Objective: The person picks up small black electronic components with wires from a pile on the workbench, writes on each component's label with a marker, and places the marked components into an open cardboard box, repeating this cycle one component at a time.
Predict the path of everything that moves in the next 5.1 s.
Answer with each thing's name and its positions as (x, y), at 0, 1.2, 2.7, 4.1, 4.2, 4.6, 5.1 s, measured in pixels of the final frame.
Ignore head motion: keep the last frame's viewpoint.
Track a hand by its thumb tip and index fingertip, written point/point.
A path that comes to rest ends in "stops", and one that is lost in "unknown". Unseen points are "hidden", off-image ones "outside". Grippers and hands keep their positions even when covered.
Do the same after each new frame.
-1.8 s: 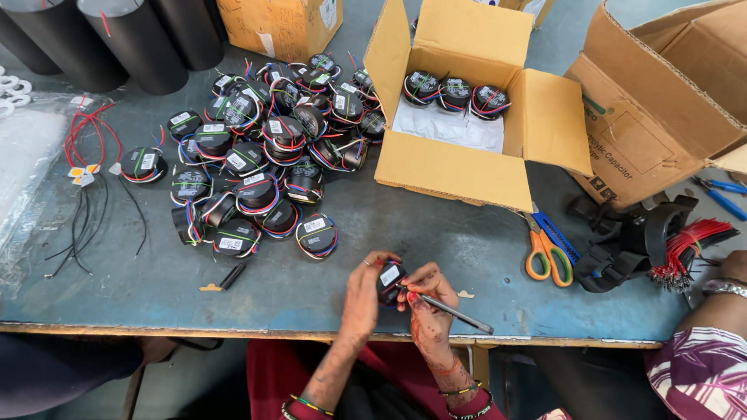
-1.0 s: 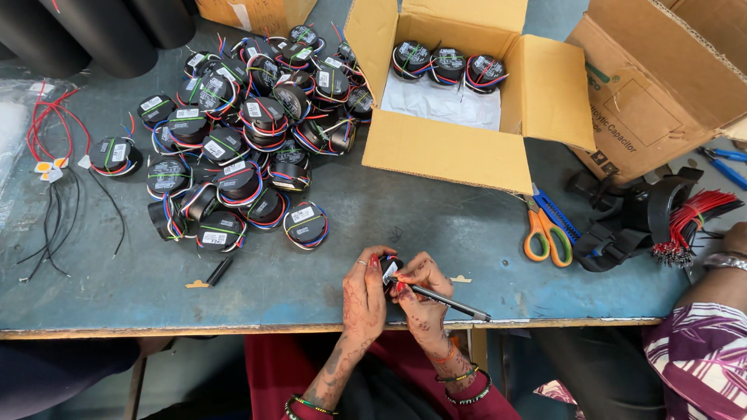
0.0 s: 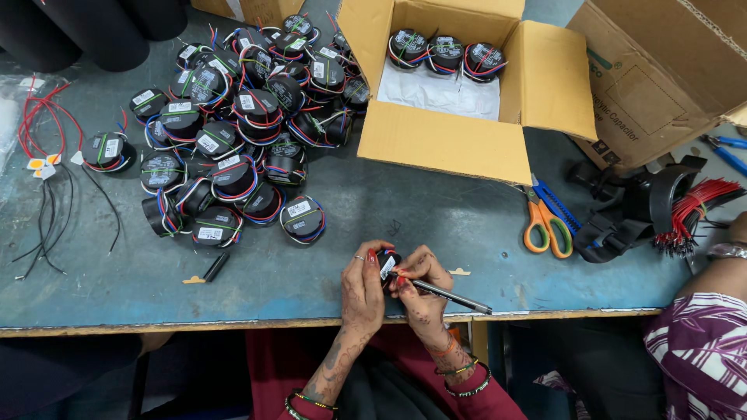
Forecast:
black marker pen: (447, 295) (447, 297) (446, 292) (406, 289) (401, 290) (397, 301) (425, 286)
round black wired component: (483, 61) (483, 61) (483, 61) (485, 64) (484, 65) (477, 68) (432, 89)
left hand: (371, 253)/(387, 249) (371, 255)/(386, 251) (369, 252)/(387, 249) (476, 77)/(481, 50) (471, 81)/(478, 53) (468, 79)/(471, 50) (380, 80)/(405, 74)
right hand: (399, 275)/(405, 279) (401, 277)/(406, 280) (401, 273)/(407, 275) (665, 227)/(669, 224) (718, 242)/(724, 238) (733, 253)/(745, 250) (448, 239)/(451, 239)

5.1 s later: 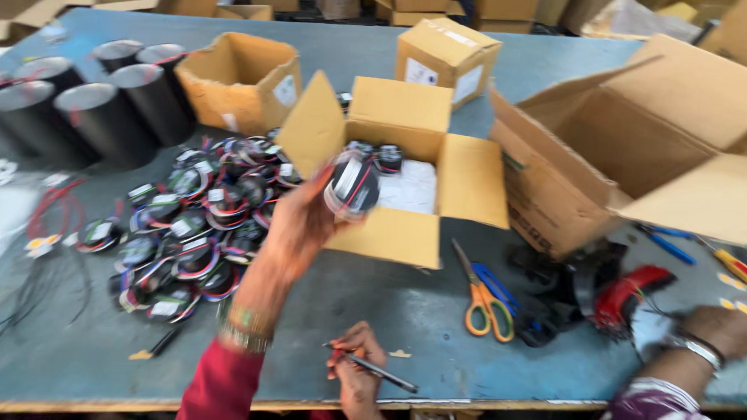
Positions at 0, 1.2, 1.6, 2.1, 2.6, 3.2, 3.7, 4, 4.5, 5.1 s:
black marker pen: (373, 369) (402, 382) (395, 390) (394, 389) (395, 389) (397, 388) (397, 386) (399, 386) (405, 384) (405, 374)
round black wired component: (353, 187) (329, 355) (327, 356) (327, 358) (328, 358) (326, 357) (325, 356) (325, 357) (328, 358) (217, 185)
left hand: (322, 179)/(348, 173) (324, 334)/(343, 336) (321, 337)/(341, 336) (321, 337)/(341, 336) (322, 338)/(341, 338) (321, 338)/(342, 337) (320, 339)/(341, 338) (319, 338)/(341, 337) (319, 333)/(341, 334) (216, 181)/(199, 186)
right hand: (397, 319)/(401, 319) (365, 362)/(369, 364) (353, 367)/(357, 369) (352, 368)/(355, 369) (355, 367)/(358, 369) (358, 365)/(359, 367) (359, 363)/(360, 363) (358, 361)/(360, 364) (371, 360)/(371, 363) (374, 352)/(372, 353)

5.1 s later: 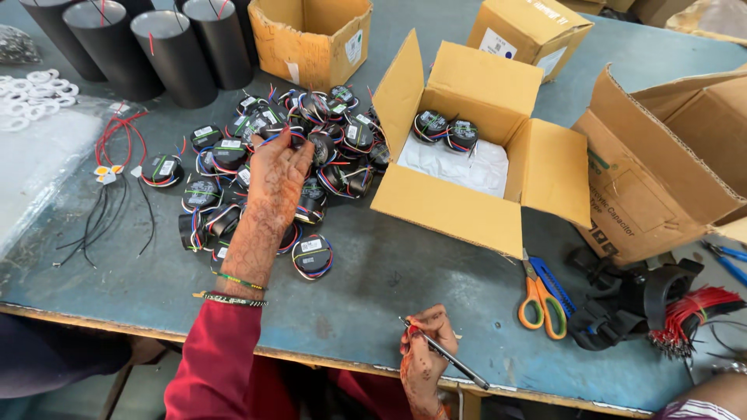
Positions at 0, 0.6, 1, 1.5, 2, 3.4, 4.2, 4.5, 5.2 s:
black marker pen: (445, 354) (435, 354) (431, 353) (426, 353) hidden (436, 359) (429, 355) stops
round black wired component: (461, 135) (461, 135) (461, 135) (461, 135) hidden (377, 319) stops
left hand: (285, 135)/(261, 137) (262, 132)/(259, 91) (235, 112)/(234, 67) (453, 131)/(458, 122) (472, 127)/(484, 97) (376, 282)/(374, 323) (371, 303)/(380, 291) (373, 294)/(378, 310) (370, 308)/(379, 288)
right hand: (415, 327)/(414, 328) (404, 331)/(406, 329) (400, 332)/(402, 332) (398, 330)/(399, 332) (399, 317)/(401, 316) (402, 328)/(405, 327) (388, 329)/(394, 332) stops

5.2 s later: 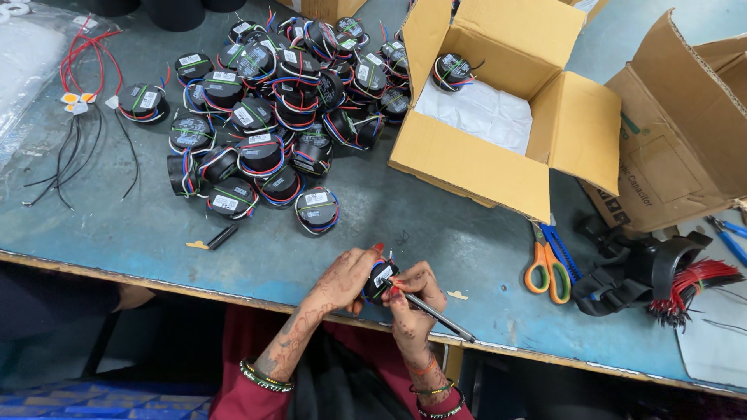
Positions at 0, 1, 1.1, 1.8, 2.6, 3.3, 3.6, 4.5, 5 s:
black marker pen: (433, 313) (434, 311) (434, 310) (437, 309) (442, 306) (421, 299) (415, 302) stops
round black wired component: (452, 71) (452, 71) (452, 71) (452, 71) (452, 71) (452, 71) (452, 71) (452, 71) (490, 124)
left hand: (370, 265)/(380, 245) (372, 260)/(379, 254) (371, 260)/(378, 256) (369, 264)/(379, 246) (368, 238)/(372, 274) (348, 25)/outside (479, 52)/(498, 39) (452, 64)/(455, 33) (475, 135)/(499, 113)
right hand: (396, 288)/(400, 290) (396, 287)/(402, 289) (397, 286)/(402, 288) (398, 283)/(403, 286) (414, 281)/(421, 284) (393, 275)/(397, 279) (386, 277)/(390, 282) (379, 279)/(385, 283) (385, 277)/(390, 282)

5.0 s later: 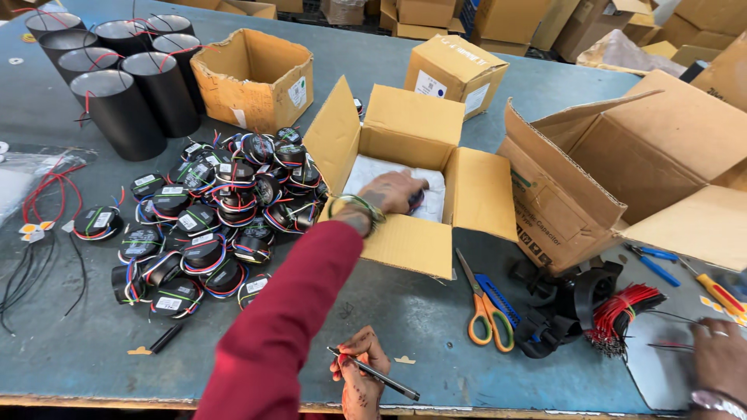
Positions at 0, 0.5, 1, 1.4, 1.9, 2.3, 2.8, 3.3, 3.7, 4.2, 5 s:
black marker pen: (375, 373) (381, 368) (386, 374) (387, 384) (392, 368) (398, 382) (399, 392) (399, 392) (399, 391) stops
round black wired component: (411, 196) (301, 246) (312, 328) (329, 340) (330, 340) (334, 347) stops
left hand: (410, 205)/(427, 184) (276, 234)/(322, 219) (303, 318)/(323, 302) (330, 302)/(353, 320) (343, 308)/(358, 325) (336, 321)/(356, 330) (337, 326)/(361, 337) stops
right hand: (343, 353)/(348, 358) (351, 350)/(353, 351) (358, 352)/(360, 349) (356, 359)/(357, 355) (359, 347)/(359, 346) (365, 359)/(368, 361) (360, 365)/(364, 368) (359, 367)/(362, 368) (359, 366)/(362, 366) stops

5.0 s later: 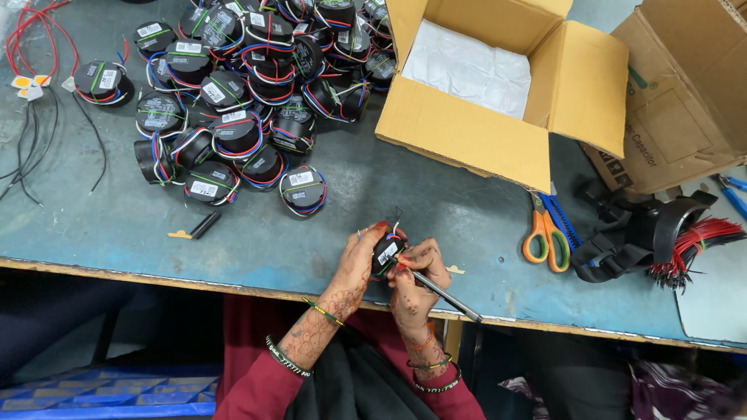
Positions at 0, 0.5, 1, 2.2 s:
black marker pen: (440, 292) (439, 288) (440, 288) (423, 271)
round black wired component: (388, 253) (388, 253) (386, 253) outside
left hand: (379, 227)/(401, 239) (379, 225)/(401, 239) (378, 225)/(400, 238) (310, 11)/outside
right hand: (402, 264)/(404, 266) (404, 260)/(406, 264) (404, 262)/(404, 264) (572, 235)/(571, 225)

